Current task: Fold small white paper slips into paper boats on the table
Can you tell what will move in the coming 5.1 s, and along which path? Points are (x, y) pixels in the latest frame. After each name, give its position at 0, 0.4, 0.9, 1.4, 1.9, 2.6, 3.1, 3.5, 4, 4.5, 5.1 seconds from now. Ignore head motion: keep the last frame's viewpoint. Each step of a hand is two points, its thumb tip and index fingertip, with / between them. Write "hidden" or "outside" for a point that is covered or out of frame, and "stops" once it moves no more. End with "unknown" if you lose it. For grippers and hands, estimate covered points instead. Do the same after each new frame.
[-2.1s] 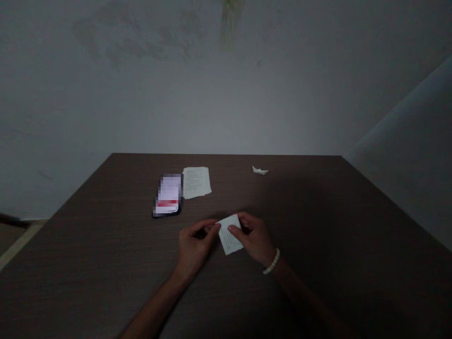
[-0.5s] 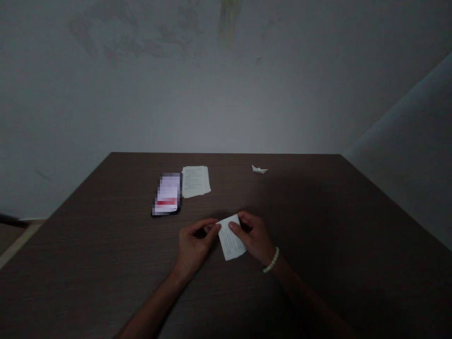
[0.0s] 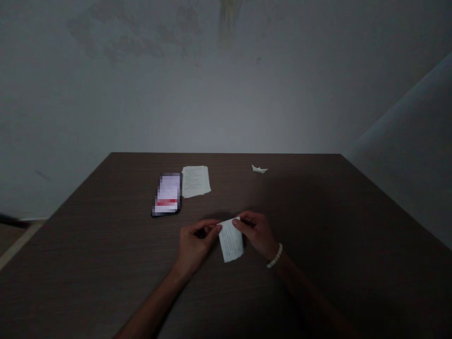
small white paper slip: (231, 239) (230, 242) (231, 239) (230, 239) (228, 236) (228, 236) (227, 232) (229, 231) (226, 229) (227, 229) (229, 235)

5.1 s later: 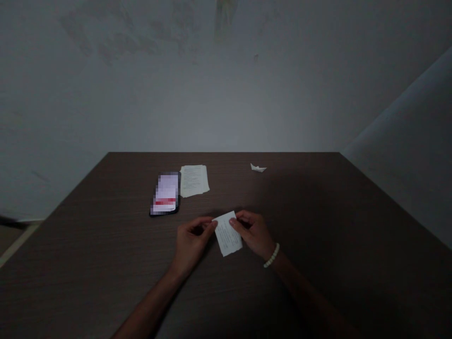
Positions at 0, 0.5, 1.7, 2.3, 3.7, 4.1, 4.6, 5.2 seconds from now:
left hand: (218, 222)/(216, 222) (219, 223)/(218, 225) (214, 224)/(216, 227) (212, 220)/(214, 221) (213, 227)/(214, 219) (213, 227)/(214, 219) (213, 229)/(215, 219) (216, 238)/(215, 218)
right hand: (230, 220)/(229, 224) (231, 220)/(231, 228) (231, 222)/(231, 226) (229, 217)/(229, 220) (232, 227)/(228, 218) (233, 230)/(228, 219) (233, 235)/(228, 218) (235, 239)/(228, 218)

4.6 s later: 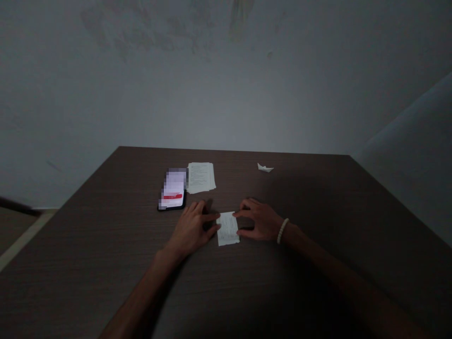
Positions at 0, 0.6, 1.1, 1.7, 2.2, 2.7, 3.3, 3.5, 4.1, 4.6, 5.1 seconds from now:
small white paper slip: (228, 228) (228, 228) (228, 228) (223, 226) (233, 216) stops
left hand: (218, 226)/(220, 216) (221, 235)/(220, 216) (221, 241)/(220, 214) (212, 218)/(213, 207) (217, 230)/(225, 229) (220, 235)/(226, 233) (221, 227)/(226, 226) (220, 222)/(226, 219) (219, 221)/(226, 209) stops
right hand: (238, 233)/(233, 216) (240, 238)/(234, 216) (240, 243)/(234, 217) (240, 239)/(230, 236) (244, 233)/(236, 228) (240, 216)/(239, 215) (243, 228)/(237, 228) (244, 235)/(229, 230) (242, 239)/(223, 227) (241, 238)/(224, 228) (250, 239)/(234, 231)

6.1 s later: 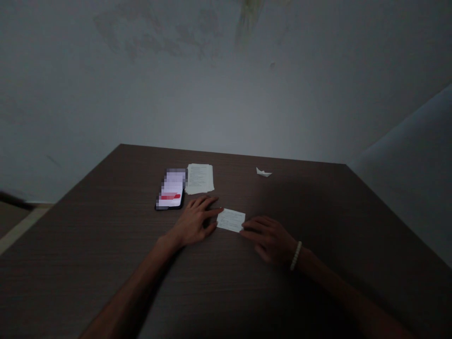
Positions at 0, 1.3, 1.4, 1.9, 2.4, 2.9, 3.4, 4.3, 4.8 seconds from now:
small white paper slip: (231, 220) (231, 221) (230, 221) (231, 222) (230, 221) (231, 222) (229, 224) (227, 229) (227, 229)
left hand: (215, 224)/(224, 210) (214, 220)/(217, 205) (212, 219)/(218, 205) (223, 236)/(233, 228) (216, 239)/(227, 230) (217, 234)/(227, 221) (222, 243)/(224, 237) (224, 235)/(225, 221) (223, 234)/(226, 213)
right hand: (255, 244)/(241, 236) (242, 256)/(229, 239) (242, 256)/(230, 238) (243, 251)/(234, 241) (243, 250)/(233, 241) (244, 249)/(234, 243) (244, 231)/(240, 225) (236, 231)/(235, 212) (236, 230)/(235, 217)

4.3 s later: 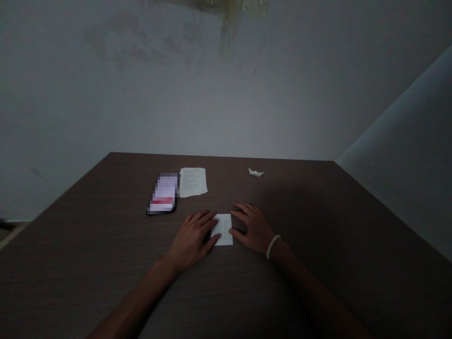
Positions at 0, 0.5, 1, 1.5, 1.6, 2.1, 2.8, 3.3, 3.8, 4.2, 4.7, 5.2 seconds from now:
left hand: (219, 236)/(220, 222) (218, 235)/(220, 214) (218, 235)/(220, 215) (218, 235)/(222, 214) (218, 235)/(221, 213) (218, 234)/(222, 216) (223, 246)/(226, 225) (219, 239)/(226, 226) stops
right hand: (231, 231)/(230, 213) (231, 231)/(230, 217) (231, 230)/(227, 215) (231, 229)/(227, 208) (230, 229)/(227, 209) (229, 227)/(225, 218) (230, 225)/(227, 225) stops

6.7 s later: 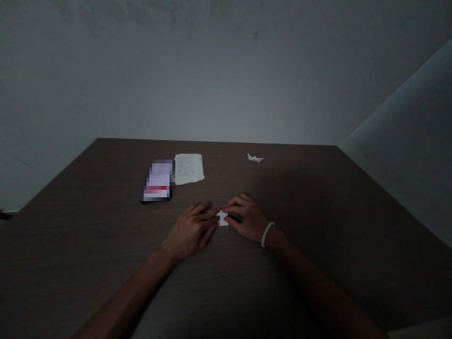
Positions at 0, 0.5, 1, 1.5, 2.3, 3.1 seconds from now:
left hand: (216, 225)/(222, 222) (216, 225)/(222, 222) (216, 224)/(222, 214) stops

